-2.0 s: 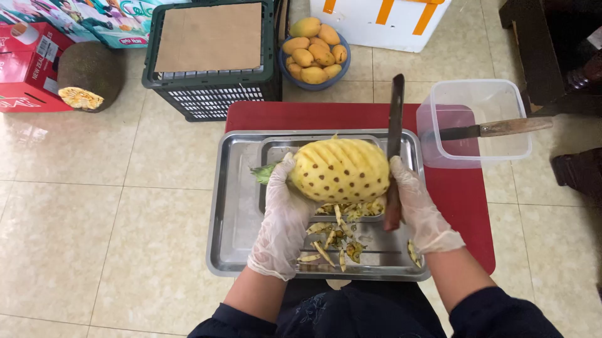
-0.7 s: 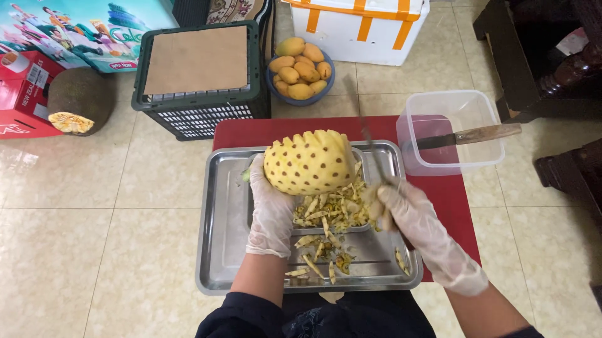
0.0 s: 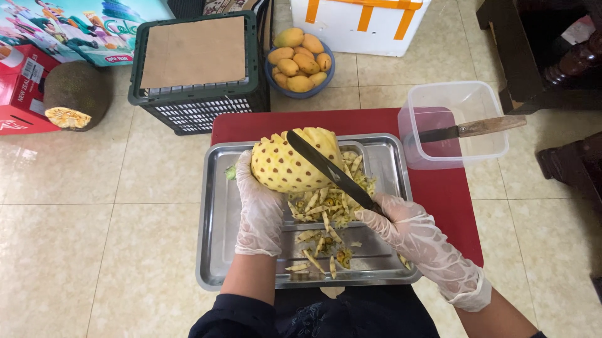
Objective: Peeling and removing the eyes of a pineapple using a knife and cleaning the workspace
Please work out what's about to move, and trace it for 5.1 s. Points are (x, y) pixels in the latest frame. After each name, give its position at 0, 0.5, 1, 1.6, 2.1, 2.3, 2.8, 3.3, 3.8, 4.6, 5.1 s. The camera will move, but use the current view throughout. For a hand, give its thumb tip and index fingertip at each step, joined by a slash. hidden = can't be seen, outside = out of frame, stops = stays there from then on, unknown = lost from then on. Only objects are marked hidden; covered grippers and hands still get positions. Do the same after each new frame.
peeled pineapple with green stem: (296, 161) (296, 161) (298, 163) (304, 166) (304, 166) (304, 166) (305, 170) (302, 168) (299, 166) (302, 166) (306, 164)
long knife with dark brown handle: (350, 187) (348, 188) (347, 192) (344, 189) (368, 196) (367, 196) (365, 198) (386, 170) (345, 202) (343, 202) (343, 196)
right hand: (355, 214)/(364, 200) (344, 215)/(353, 199) (358, 219)/(358, 212) (351, 219)/(353, 211) (382, 204)/(368, 243) (379, 204)/(367, 243) (376, 204)/(366, 245) (384, 189)/(376, 208) (351, 225)/(350, 219) (349, 225)/(347, 216) (340, 213)/(332, 210)

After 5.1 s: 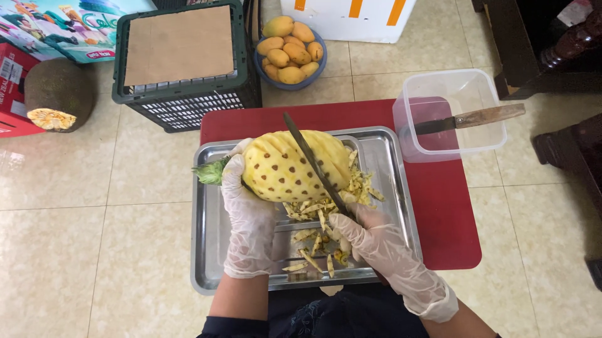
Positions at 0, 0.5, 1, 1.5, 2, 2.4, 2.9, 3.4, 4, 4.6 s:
peeled pineapple with green stem: (295, 166) (295, 169) (295, 171) (300, 174) (303, 173) (303, 171) (298, 170) (301, 171) (306, 172) (303, 165)
long knife with dark brown handle: (335, 197) (357, 202) (355, 207) (354, 203) (352, 196) (366, 179) (332, 208) (332, 206) (335, 205) (360, 208)
left hand: (242, 161)/(244, 147) (245, 157)/(257, 151) (245, 156)/(257, 151) (250, 156)/(261, 154) (250, 159)/(258, 150) (254, 162)/(244, 159) (245, 163)/(252, 159) (247, 163)/(257, 155) (255, 171)/(258, 154) (254, 153)/(262, 151)
right hand: (333, 216)/(325, 212) (363, 215)/(356, 251) (362, 219)/(356, 254) (360, 213)/(352, 250) (354, 204)/(346, 243) (366, 192)/(355, 225) (337, 232)/(331, 222) (333, 230)/(338, 232) (332, 222)/(333, 236) (364, 211)/(356, 251)

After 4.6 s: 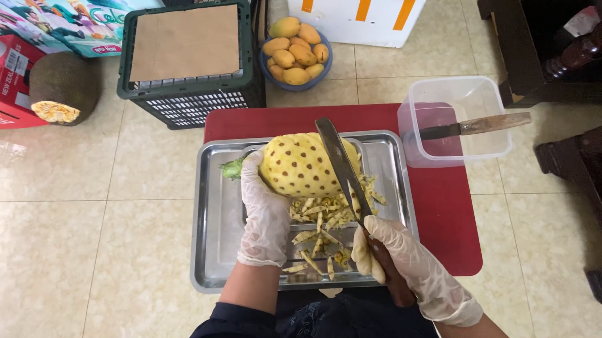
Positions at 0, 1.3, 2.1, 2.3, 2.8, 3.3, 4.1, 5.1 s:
long knife with dark brown handle: (363, 210) (350, 185) (331, 212) (331, 212) (328, 211) (330, 198) (351, 207) (347, 202)
left hand: (258, 152)/(266, 151) (275, 161)/(268, 150) (254, 156)/(262, 149) (255, 156)/(261, 149) (255, 163)/(259, 149) (273, 167)/(266, 147) (263, 152)/(269, 143) (270, 162)/(265, 156)
right hand: (367, 214)/(357, 253) (354, 188)/(343, 229) (335, 238)/(332, 240) (335, 237)/(328, 226) (330, 236)/(334, 242) (324, 211)/(324, 236) (357, 211)/(346, 252) (352, 208)/(336, 243)

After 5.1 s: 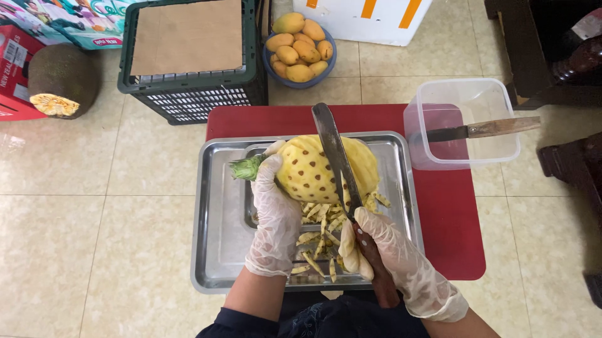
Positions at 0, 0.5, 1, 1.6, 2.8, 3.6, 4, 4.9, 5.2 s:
peeled pineapple with green stem: (325, 169) (334, 174) (326, 170) (322, 168) (323, 171) (329, 166) (315, 159) stops
long knife with dark brown handle: (354, 202) (359, 180) (344, 211) (339, 212) (357, 215) (357, 183) (353, 211) (337, 211) (338, 212)
left hand: (277, 160)/(272, 153) (308, 150)/(281, 142) (284, 162)/(271, 157) (281, 163)/(273, 151) (280, 164)/(272, 153) (304, 158)/(289, 141) (282, 150)/(272, 140) (283, 157)/(264, 147) (284, 156)/(269, 144)
right hand: (359, 208)/(342, 244) (359, 184)/(346, 212) (348, 237)/(342, 237) (342, 240)/(347, 247) (366, 219)/(350, 257) (361, 184)/(349, 211) (354, 223)/(355, 247) (339, 237)/(339, 240) (343, 236)/(344, 243)

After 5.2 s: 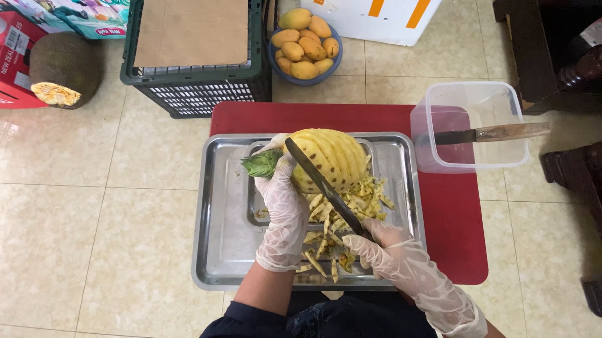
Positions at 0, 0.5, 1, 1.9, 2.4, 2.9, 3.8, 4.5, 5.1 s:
peeled pineapple with green stem: (325, 161) (327, 163) (329, 164) (336, 169) (344, 175) (332, 162) (339, 162) (342, 163) (346, 167)
long knife with dark brown handle: (344, 212) (341, 205) (365, 206) (362, 210) (360, 193) (346, 220) (343, 203) (370, 214) (365, 211)
left hand: (293, 154)/(277, 141) (298, 157)/(284, 142) (302, 157)/(290, 142) (303, 160)/(284, 146) (318, 168)/(300, 153) (285, 153)/(285, 150) (292, 157)/(291, 156) (293, 150)/(297, 148) (300, 155)/(300, 153)
right hand: (349, 236)/(349, 243) (344, 230)/(349, 236) (368, 215)/(360, 255) (367, 216)/(357, 260) (364, 198)/(350, 239) (348, 245)/(350, 237) (339, 221)/(337, 204) (375, 224)/(366, 260) (367, 218)/(359, 254)

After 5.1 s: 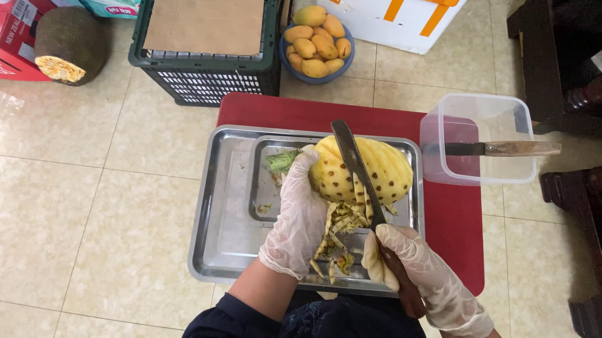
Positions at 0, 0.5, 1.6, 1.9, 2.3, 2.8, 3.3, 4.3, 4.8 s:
long knife with dark brown handle: (376, 215) (369, 196) (366, 217) (366, 218) (361, 202) (388, 214) (380, 212) (402, 193) (355, 221)
left hand: (315, 154)/(313, 152) (321, 156)/(304, 147) (305, 152)/(303, 148) (304, 155)/(305, 143) (311, 154)/(303, 144) (307, 149)/(306, 143) (309, 149)/(306, 146) (317, 160)/(299, 146) (298, 142)/(311, 151)
right hand: (378, 223)/(366, 258) (370, 208)/(358, 242) (366, 239)/(366, 244) (366, 240)/(362, 239) (359, 224)/(358, 230) (392, 227)/(376, 261) (384, 224)/(370, 259) (405, 211)/(384, 240) (359, 246)/(353, 234)

